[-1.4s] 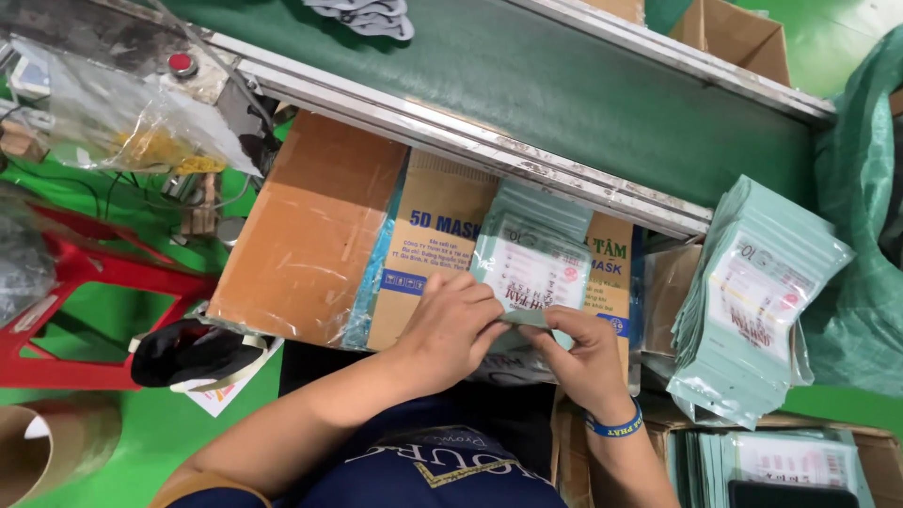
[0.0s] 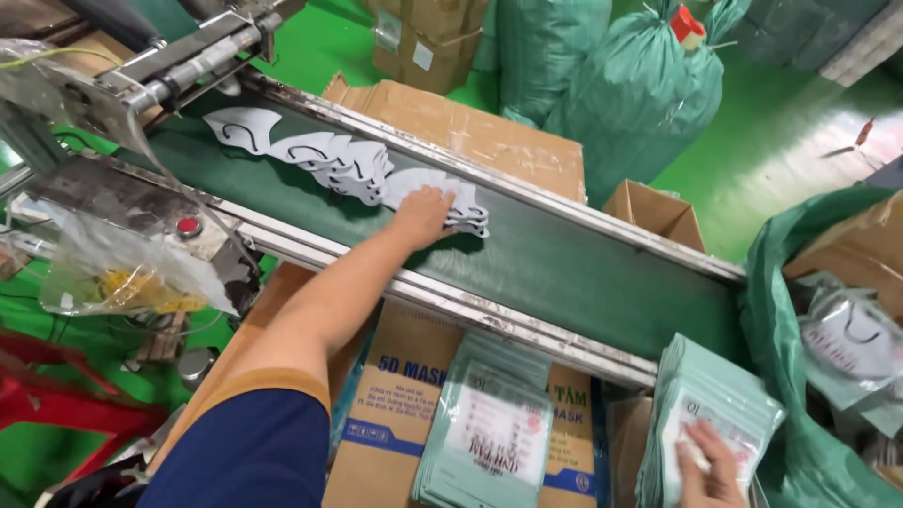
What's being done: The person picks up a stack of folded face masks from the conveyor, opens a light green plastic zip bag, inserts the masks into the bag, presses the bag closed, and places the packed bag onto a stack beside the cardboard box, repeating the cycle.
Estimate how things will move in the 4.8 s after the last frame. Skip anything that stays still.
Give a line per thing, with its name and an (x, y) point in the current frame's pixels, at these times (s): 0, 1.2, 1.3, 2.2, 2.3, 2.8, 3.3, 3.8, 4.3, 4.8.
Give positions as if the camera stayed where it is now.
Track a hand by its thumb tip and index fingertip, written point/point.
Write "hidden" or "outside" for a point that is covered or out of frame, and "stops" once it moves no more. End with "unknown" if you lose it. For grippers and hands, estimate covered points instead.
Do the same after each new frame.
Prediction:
stack of folded grey masks: (443, 202) (298, 419) (286, 424) (347, 448) (345, 487) outside (440, 479) (483, 481) outside outside
light green zip bag: (490, 437) (490, 437) (490, 437) (490, 437) (490, 437) (499, 430) (513, 462) (477, 468) outside outside
left hand: (454, 232)/(454, 196) (319, 438)/(334, 380) (317, 448)/(329, 373) (327, 491)/(355, 424) (328, 476)/(354, 423) outside (435, 469)/(447, 448) (458, 467)/(475, 467) outside outside
right hand: (679, 447)/(687, 431) (360, 454)/(368, 383) (344, 468)/(360, 384) (367, 479)/(368, 448) (419, 486)/(415, 460) (495, 485)/(498, 469) (517, 457)/(499, 436) outside/(436, 467) outside outside

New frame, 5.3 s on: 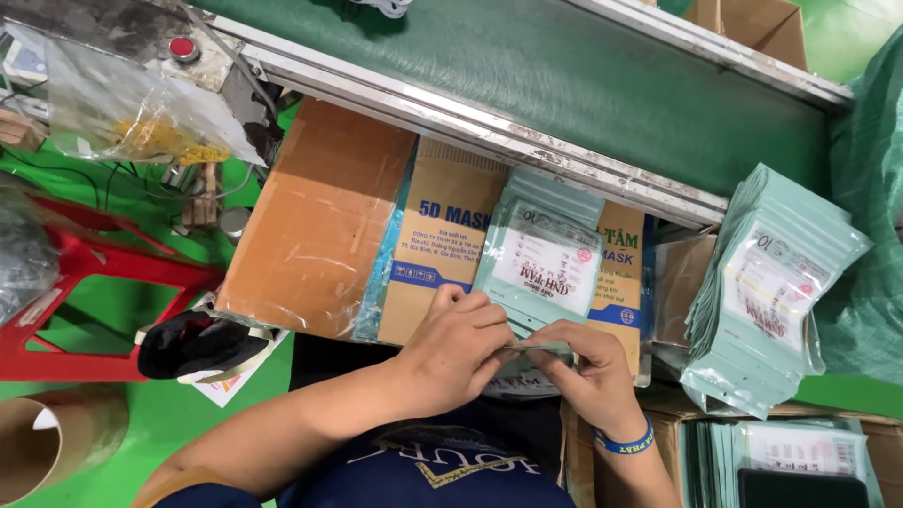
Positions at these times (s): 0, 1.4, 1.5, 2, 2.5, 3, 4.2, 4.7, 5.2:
light green zip bag: (522, 371) outside outside outside hidden hidden hidden hidden hidden
stack of folded grey masks: (381, 6) (381, 6) (381, 6) (476, 30) (503, 213) (368, 257) (415, 292) (500, 384) (491, 281)
light green zip bag: (543, 268) (543, 268) (543, 268) (543, 268) (543, 268) (543, 268) (543, 268) (552, 284) (577, 277)
left hand: (509, 359)/(505, 351) (485, 198)/(479, 175) (476, 142)/(477, 92) (484, 39)/(491, 30) (485, 194)/(474, 106) (363, 293)/(357, 208) (395, 306)/(418, 257) (480, 369)/(495, 349) (487, 271)/(492, 256)
right hand: (540, 358)/(529, 345) outside (865, 295)/(871, 287) (636, 259)/(638, 242) (513, 233)/(515, 208) (379, 305)/(384, 234) (532, 321)/(535, 307) (546, 296)/(534, 278) (539, 273)/(549, 243)

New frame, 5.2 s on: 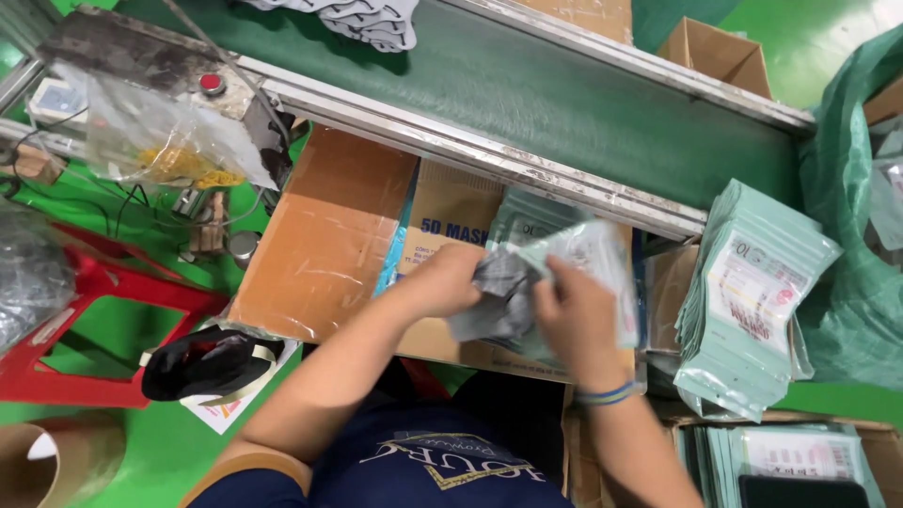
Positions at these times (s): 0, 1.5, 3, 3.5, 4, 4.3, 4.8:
stack of folded grey masks: (497, 294) (520, 406) (514, 390) hidden hidden hidden hidden
light green zip bag: (576, 286) (519, 395) (520, 384) (881, 183) (881, 183) (881, 183) hidden
stack of folded grey masks: (367, 21) (367, 21) (367, 21) (367, 21) (476, 89) (523, 168) (406, 264)
left hand: (492, 284)/(496, 272) (493, 365)/(481, 358) (432, 347)/(412, 339) (432, 149)/(426, 104) (476, 93)/(481, 84) (526, 178)/(520, 137) (405, 312)/(423, 264)
right hand: (540, 285)/(549, 258) (578, 362)/(570, 348) (604, 325)/(593, 318) (789, 313)/(782, 303) (650, 325)/(647, 316) (488, 242)/(543, 180) (419, 301)/(424, 251)

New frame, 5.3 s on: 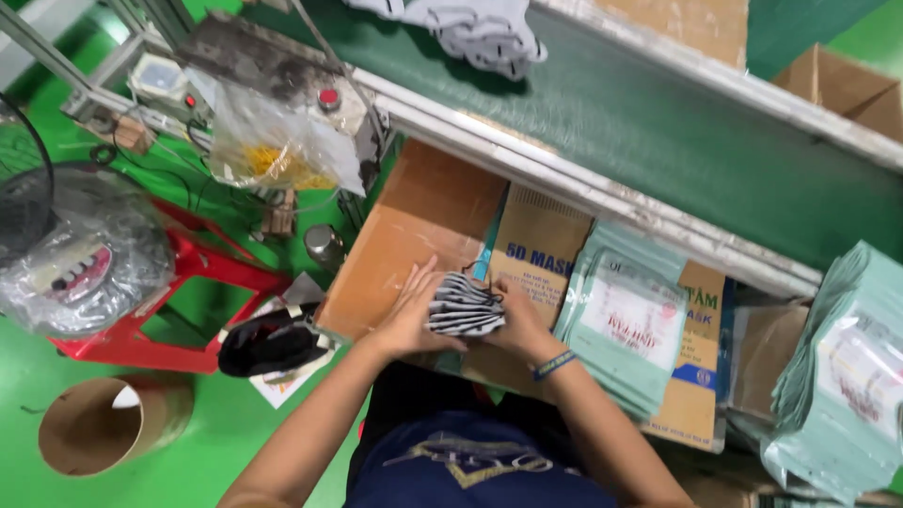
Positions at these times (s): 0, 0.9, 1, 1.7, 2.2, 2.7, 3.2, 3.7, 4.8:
stack of folded grey masks: (464, 305) (512, 323) (550, 321) (605, 434) (639, 419) (618, 348) (617, 415) (670, 422) hidden
light green zip bag: (625, 322) (625, 322) (625, 322) (628, 327) (651, 339) (668, 340) (590, 406) (641, 408) (630, 404)
left hand: (460, 356)/(455, 279) (482, 366)/(479, 292) (503, 376)/(511, 292) (555, 426)/(560, 405) (560, 401)/(583, 383) (560, 332)/(587, 320) (581, 420)/(590, 417) (606, 391)/(607, 344) (527, 379)/(532, 359)
right hand: (470, 341)/(472, 285) (490, 355)/(477, 337) (494, 360)/(487, 337) (613, 372)/(617, 361) (652, 350)/(634, 331) (612, 338)/(620, 310) (563, 430)/(570, 399) (619, 392)/(612, 379) (635, 402)/(626, 390)

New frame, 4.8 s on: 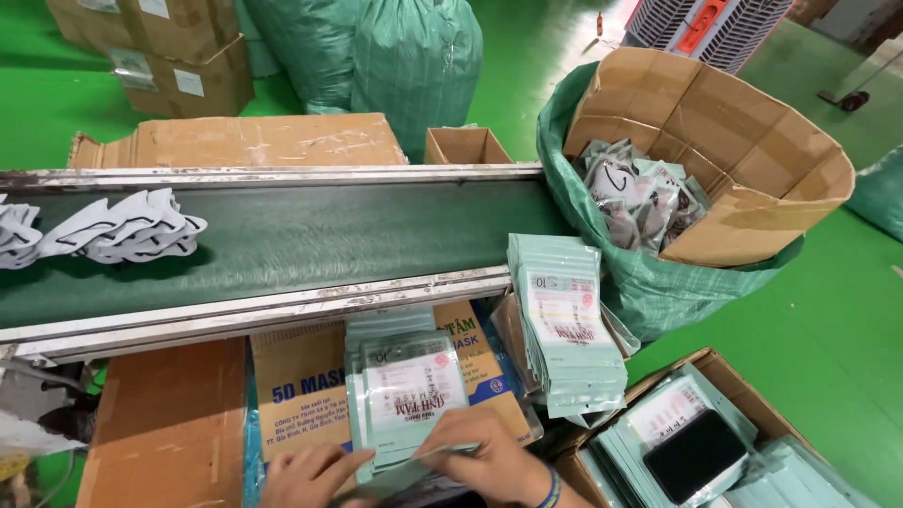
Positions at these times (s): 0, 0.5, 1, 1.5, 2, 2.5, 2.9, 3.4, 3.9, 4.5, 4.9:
light green zip bag: (406, 480) (401, 481) (436, 386) (618, 170) (618, 170) hidden hidden hidden hidden hidden hidden
stack of folded grey masks: (130, 229) (130, 229) (130, 229) (291, 211) (330, 201) (290, 402) (239, 489) outside (253, 503) outside (268, 465)
right hand: (433, 462)/(419, 457) (417, 478)/(406, 475) (508, 335)/(506, 327) (582, 286)/(571, 279) (388, 316)/(390, 287) (330, 424)/(319, 381) outside/(262, 439) outside/(268, 436) (325, 487)/(316, 460) outside/(255, 460) outside/(261, 488)

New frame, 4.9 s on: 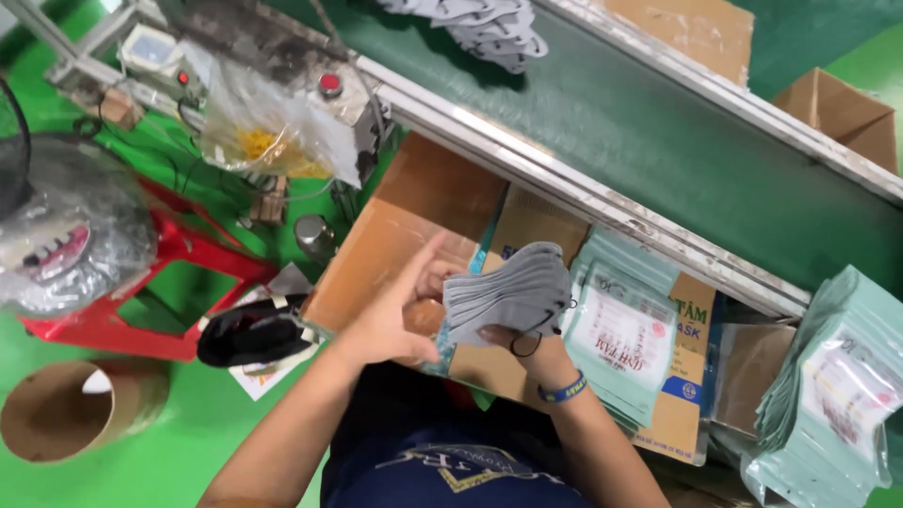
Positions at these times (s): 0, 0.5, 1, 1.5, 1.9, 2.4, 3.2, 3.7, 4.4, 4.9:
stack of folded grey masks: (508, 294) (463, 304) (569, 442) (611, 417) (575, 317) (599, 339) (591, 413) (604, 400) (592, 402) hidden
light green zip bag: (621, 336) (621, 336) (621, 329) (636, 341) (670, 339) (574, 335) (585, 401) (593, 384) (580, 387) outside
left hand: (450, 362)/(458, 249) (460, 316)/(457, 287) (549, 428)/(546, 419) (571, 409)/(581, 398) (571, 328)/(574, 313) (562, 356)/(585, 346) (568, 375)/(565, 368) (554, 360)/(549, 342) (534, 361)/(535, 346) (554, 172)/(571, 129)
right hand: (476, 339)/(477, 303) (615, 381)/(610, 363) (609, 391)/(613, 379) (649, 358)/(633, 342) (592, 336)/(601, 304) (552, 400)/(552, 373) (607, 387)/(600, 376) (647, 380)/(644, 367) (629, 367)/(619, 357) outside

